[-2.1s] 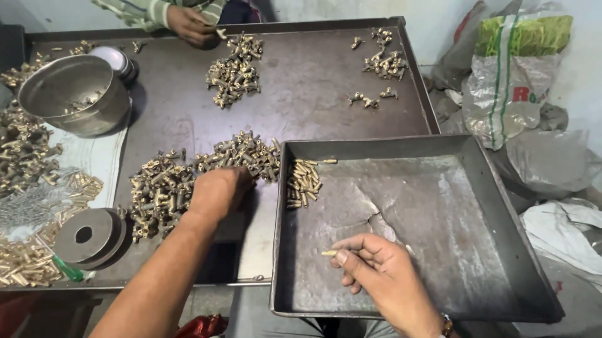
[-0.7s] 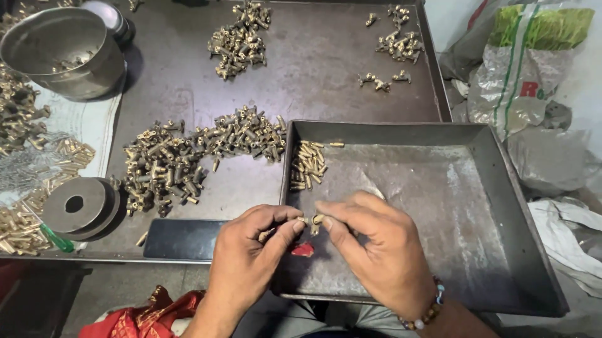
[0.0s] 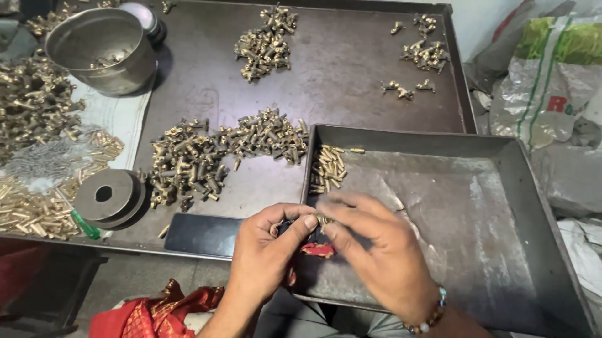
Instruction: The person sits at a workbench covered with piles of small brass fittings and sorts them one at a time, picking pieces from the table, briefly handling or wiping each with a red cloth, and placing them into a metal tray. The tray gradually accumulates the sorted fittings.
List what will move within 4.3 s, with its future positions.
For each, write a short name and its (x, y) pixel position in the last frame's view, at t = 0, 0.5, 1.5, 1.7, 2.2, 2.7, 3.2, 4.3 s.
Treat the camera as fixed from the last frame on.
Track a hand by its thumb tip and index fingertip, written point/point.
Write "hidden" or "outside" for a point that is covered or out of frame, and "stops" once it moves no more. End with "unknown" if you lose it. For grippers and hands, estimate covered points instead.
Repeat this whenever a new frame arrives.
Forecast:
red patterned cloth: (316, 250) (180, 176) hidden hidden (318, 240) hidden hidden (183, 236)
small brass pin: hidden hidden hidden (333, 212) (323, 223) (340, 219) (342, 218) (343, 230)
left hand: (310, 220)/(315, 219) (171, 147)/(164, 144) (291, 194)/(278, 185) (333, 221)/(331, 203) (317, 203)/(316, 197) (223, 175)/(229, 173) (219, 166)/(216, 156) (183, 201)/(185, 191)
right hand: (330, 231)/(324, 203) (357, 215)/(358, 184) (331, 202)/(320, 193) (346, 207)/(338, 207) (340, 229)/(334, 221) (355, 222)/(347, 217) (357, 218)/(350, 216) (343, 218)/(330, 213)

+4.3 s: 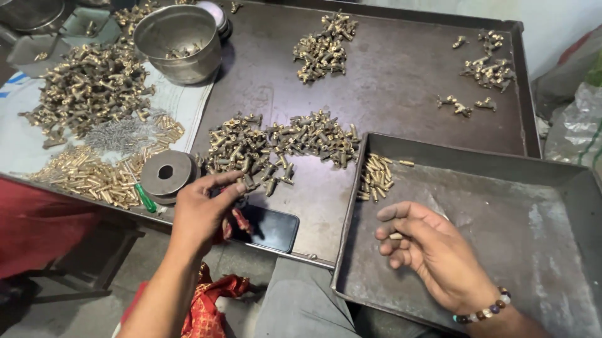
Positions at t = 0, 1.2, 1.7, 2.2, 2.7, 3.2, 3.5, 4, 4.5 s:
red patterned cloth: (237, 221) (211, 245) hidden hidden hidden hidden hidden hidden hidden
small brass pin: (396, 236) hidden hidden hidden hidden (372, 153) (388, 187) stops
left hand: (241, 188)/(243, 179) (215, 212)/(216, 206) (235, 193)/(230, 184) (240, 191)/(237, 182) (240, 184)/(238, 171) (259, 180)/(254, 170) (323, 170)/(323, 154) (345, 166)/(342, 143) (355, 172)/(348, 161)
right hand: (398, 224)/(384, 218) (251, 189)/(257, 183) (252, 190)/(259, 187) (255, 188)/(258, 188) (253, 191)/(247, 190) (380, 142)/(368, 154) (401, 184)/(385, 184) (403, 190)/(394, 188) (402, 190)/(394, 188)

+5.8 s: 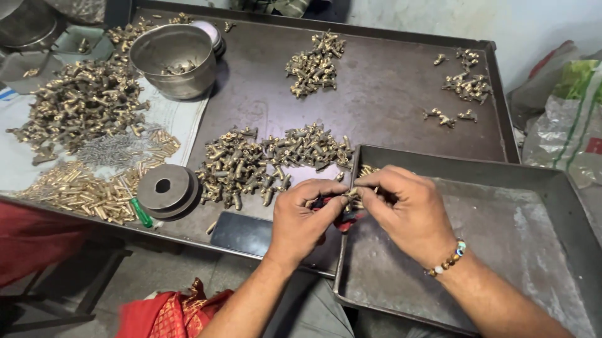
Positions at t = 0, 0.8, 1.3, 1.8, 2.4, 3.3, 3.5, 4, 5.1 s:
red patterned cloth: (342, 220) hidden hidden hidden hidden (334, 225) (329, 236) (279, 224) hidden
small brass pin: hidden hidden hidden hidden (390, 223) (354, 198) hidden hidden hidden
brass valve fitting: hidden (336, 182) (336, 182) (336, 182) (336, 182) (347, 198) (342, 206) (289, 188) hidden
left hand: (341, 199)/(341, 187) (240, 190)/(234, 183) (254, 190)/(252, 181) (369, 219)/(376, 196) (324, 180)/(319, 168) (337, 200)/(339, 195) (337, 209)/(340, 207) (282, 188)/(286, 187) (354, 175)/(351, 157)
right hand: (365, 193)/(362, 182) (393, 192)/(394, 172) (370, 209)/(376, 198) (375, 229)/(366, 223) (400, 232)/(392, 229) (361, 204)/(356, 190) (355, 213)/(345, 197) (375, 194)/(374, 171) (386, 196)/(390, 193)

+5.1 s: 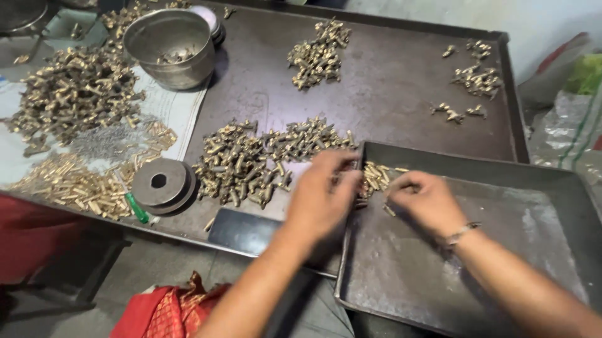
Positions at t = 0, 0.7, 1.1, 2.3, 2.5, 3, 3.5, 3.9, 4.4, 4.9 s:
red patterned cloth: hidden hidden hidden (339, 229) (337, 231) (262, 197) (247, 188) (236, 181) (392, 239) (361, 214)
small brass pin: (388, 209) (374, 211) (387, 206) (373, 194) (371, 191) hidden hidden hidden hidden hidden
brass valve fitting: hidden hidden hidden (360, 186) (359, 193) (273, 185) hidden hidden hidden hidden
small brass pin: hidden hidden hidden hidden hidden hidden (403, 203) (399, 208) (392, 216) (383, 226)
left hand: (357, 174)/(354, 155) (356, 181)/(349, 176) (320, 165)/(321, 155) (346, 185)/(353, 181) (347, 197)/(351, 188) (260, 172)/(255, 166) (231, 172)/(219, 168) (227, 167)/(220, 161) (380, 229)/(397, 198) (327, 175)/(323, 163)
right hand: (389, 195)/(393, 192) (384, 219)/(384, 210) (402, 206)/(394, 205) (377, 201)/(378, 173) (369, 206)/(368, 189) (363, 216)/(360, 194) (407, 191)/(410, 180) (404, 201)/(412, 194) (403, 218)/(393, 213) (398, 237)/(392, 227)

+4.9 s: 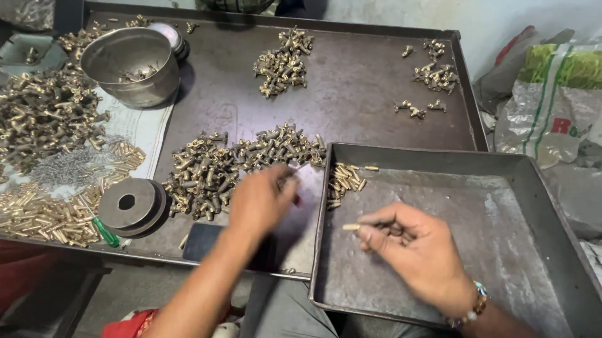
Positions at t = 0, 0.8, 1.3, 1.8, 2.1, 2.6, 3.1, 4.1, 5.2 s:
red patterned cloth: (329, 217) (295, 192) (345, 234) (322, 242) (311, 249) hidden hidden hidden hidden
small brass pin: (351, 226) (359, 202) (359, 213) hidden hidden hidden hidden hidden hidden
brass valve fitting: hidden (302, 165) (350, 210) (339, 214) (330, 222) hidden hidden hidden hidden
left hand: (296, 182)/(291, 171) (300, 174)/(291, 169) (345, 217)/(343, 209) (328, 210)/(329, 225) (316, 215)/(319, 227) (194, 149)/(182, 147) (222, 157)/(220, 143) (308, 163)/(316, 146) (291, 206)/(288, 192)
right hand: (365, 236)/(360, 226) (371, 209)/(366, 196) (367, 213)/(363, 200) (353, 224)/(345, 209) (339, 225)/(335, 218) (377, 194)/(374, 185) (372, 187)/(372, 178) (384, 243)/(385, 233) (376, 245)/(374, 238)

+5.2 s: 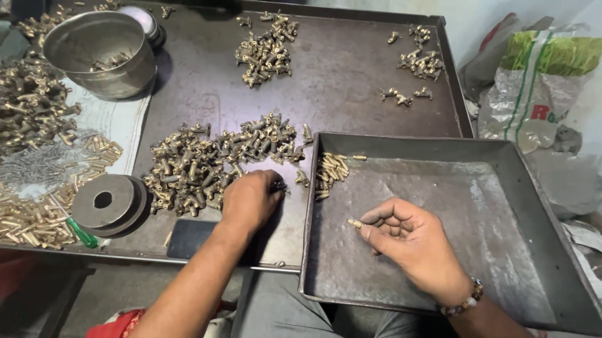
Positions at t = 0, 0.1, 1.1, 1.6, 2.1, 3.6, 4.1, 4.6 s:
red patterned cloth: hidden hidden (302, 246) (246, 220) (201, 199) hidden (309, 227) (291, 225)
brass valve fitting: (280, 187) (279, 188) (319, 208) hidden hidden hidden hidden hidden
small brass pin: hidden hidden hidden hidden hidden (365, 217) (335, 192) hidden
brass valve fitting: (302, 177) (302, 177) (302, 177) (302, 177) (302, 177) hidden (326, 195) (308, 199)
left hand: (280, 195)/(277, 181) (277, 197)/(271, 186) (309, 223)/(306, 209) (187, 186)/(168, 178) (190, 178)/(184, 173) (306, 186)/(308, 171) (324, 211)/(315, 193) (307, 210)/(295, 197)
right hand: (366, 232)/(364, 224) (365, 231)/(362, 224) (343, 228)/(328, 194) (354, 182)/(352, 164) (350, 177)/(350, 166) (376, 218)/(368, 208) (342, 199)/(342, 187) (343, 210)/(332, 182)

